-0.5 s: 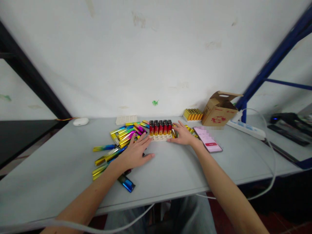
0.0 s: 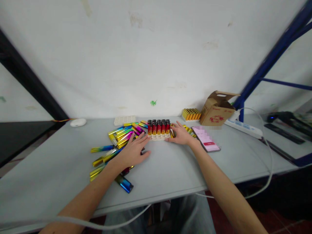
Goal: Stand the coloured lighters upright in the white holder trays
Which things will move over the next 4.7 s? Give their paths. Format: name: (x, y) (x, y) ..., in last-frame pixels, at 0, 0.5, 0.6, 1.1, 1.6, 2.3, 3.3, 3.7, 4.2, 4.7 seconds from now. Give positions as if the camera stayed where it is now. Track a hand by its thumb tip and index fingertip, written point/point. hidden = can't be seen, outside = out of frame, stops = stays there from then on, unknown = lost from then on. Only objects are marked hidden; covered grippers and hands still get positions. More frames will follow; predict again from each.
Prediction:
green and gold lighter: hidden hidden hidden (174, 131) (174, 130) (187, 116) (181, 123) stops
left hand: (149, 151)/(151, 139) (148, 148)/(149, 137) (145, 144)/(147, 136) (141, 139)/(142, 136) (141, 139)/(142, 136) (140, 139)/(141, 136) (137, 137)/(141, 135) (142, 142)/(147, 140) stops

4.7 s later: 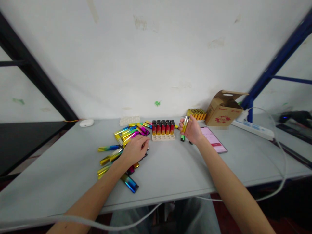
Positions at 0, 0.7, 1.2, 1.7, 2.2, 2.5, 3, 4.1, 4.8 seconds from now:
green and gold lighter: (185, 124) (185, 124) (186, 124) (184, 125) (181, 128) (182, 127) (180, 129) (177, 134) (177, 133)
magenta and gold lighter: hidden hidden (142, 149) (142, 149) (142, 149) (142, 149) (141, 149) (147, 144) (161, 139)
left hand: (148, 141)/(151, 141) (148, 141)/(150, 142) (132, 130)/(135, 130) (133, 131)/(136, 133) (140, 134)/(142, 135) (140, 136)/(142, 135) (144, 151)/(144, 151) (151, 146)/(152, 144) (146, 134)/(148, 129)
right hand: (190, 113)/(183, 121) (188, 114)/(185, 126) (190, 113)/(185, 125) (184, 118)/(185, 128) (179, 122)/(182, 131) (183, 119)/(179, 123) (179, 122)/(180, 127) (171, 132)/(168, 128) (157, 141)/(156, 141)

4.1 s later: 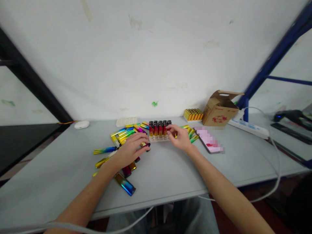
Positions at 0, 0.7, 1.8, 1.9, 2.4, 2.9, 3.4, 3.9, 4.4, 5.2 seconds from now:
magenta and gold lighter: (144, 145) (159, 140) (168, 135) (167, 135) (168, 134) (167, 135) (164, 133) (158, 135) (153, 133) (152, 134)
left hand: (148, 148)/(149, 145) (142, 136)/(145, 130) (144, 137)/(147, 139) (144, 137)/(147, 139) (146, 140)/(147, 145) (147, 140)/(148, 146) (147, 140)/(148, 145) (144, 139)/(146, 141) (140, 135)/(141, 139) (141, 136)/(142, 139)
right hand: (169, 133)/(165, 129) (154, 142)/(153, 142) (167, 129)/(169, 138) (166, 129)/(169, 138) (167, 126)/(169, 139) (165, 127)/(168, 138) (161, 132)/(161, 134) (155, 137)/(156, 129) (152, 136)/(155, 126) (153, 132)/(152, 129)

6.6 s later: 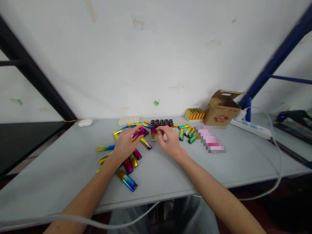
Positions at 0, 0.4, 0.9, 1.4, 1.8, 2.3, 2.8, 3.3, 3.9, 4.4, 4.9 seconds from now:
magenta and gold lighter: (138, 134) (147, 136) (148, 135) (147, 137) (145, 133) (136, 132) (133, 135) (135, 138) (137, 139) (137, 139) (140, 138)
left hand: (142, 135)/(142, 126) (146, 135)/(142, 119) (148, 135)/(152, 135) (148, 135)/(150, 135) (147, 132)/(150, 131) (137, 126)/(144, 126) (133, 125)/(139, 135) (136, 127)/(137, 144) (138, 132)/(139, 143) (138, 131)/(139, 143) (139, 131)/(143, 138)
right hand: (159, 133)/(155, 131) (148, 143)/(147, 141) (147, 142)/(148, 146) (148, 140)/(147, 147) (148, 138)/(150, 138) (171, 122)/(158, 126) (176, 121)/(160, 122) (170, 124)/(156, 128) stops

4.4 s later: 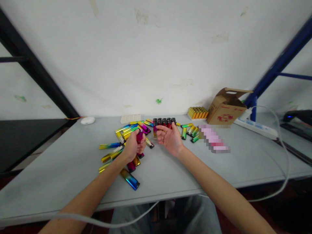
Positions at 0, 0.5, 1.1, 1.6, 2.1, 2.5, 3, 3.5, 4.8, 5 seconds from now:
magenta and gold lighter: (139, 137) (142, 136) (149, 136) (152, 136) (165, 127) (161, 130) stops
magenta and gold lighter: (140, 155) (140, 155) (140, 155) (140, 155) (140, 155) (140, 155) (140, 155) (140, 155) (148, 151) (149, 147)
left hand: (140, 129)/(141, 142) (142, 129)/(145, 136) (155, 135)/(154, 135) (155, 139)/(158, 143) (150, 132)/(153, 135) (149, 132)/(151, 134) (147, 131)/(149, 132) (136, 132)/(139, 125) (141, 133)/(145, 132) (144, 134)/(148, 134)
right hand: (172, 122)/(157, 128) (172, 122)/(157, 128) (159, 131)/(156, 127) (154, 134)/(154, 129) (167, 125)/(165, 121) (163, 129)/(160, 127) (165, 128)/(162, 126) (165, 130)/(162, 124) (148, 156)/(149, 151) (150, 150)/(149, 146)

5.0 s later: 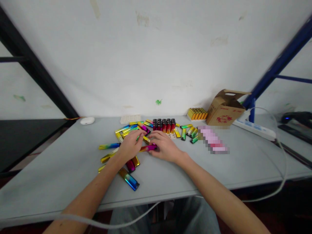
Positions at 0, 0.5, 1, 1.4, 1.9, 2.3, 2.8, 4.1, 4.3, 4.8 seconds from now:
magenta and gold lighter: (149, 148) (153, 136) (152, 135) (153, 137) (153, 138) (149, 137) (143, 135) (142, 137) (143, 138) (141, 137)
left hand: (144, 135)/(147, 134) (151, 140)/(155, 137) (153, 141)/(153, 134) (155, 143)/(157, 141) (157, 141)/(161, 144) (152, 138)/(159, 138) (146, 132)/(151, 132) (143, 126)/(146, 139) (144, 128)/(147, 141) (143, 128)/(141, 142)
right hand: (150, 151)/(149, 147) (157, 137)/(156, 127) (155, 137)/(156, 128) (156, 134)/(155, 132) (160, 129)/(156, 134) (160, 131)/(153, 132) (165, 127)/(156, 137) (169, 133)/(174, 118) stops

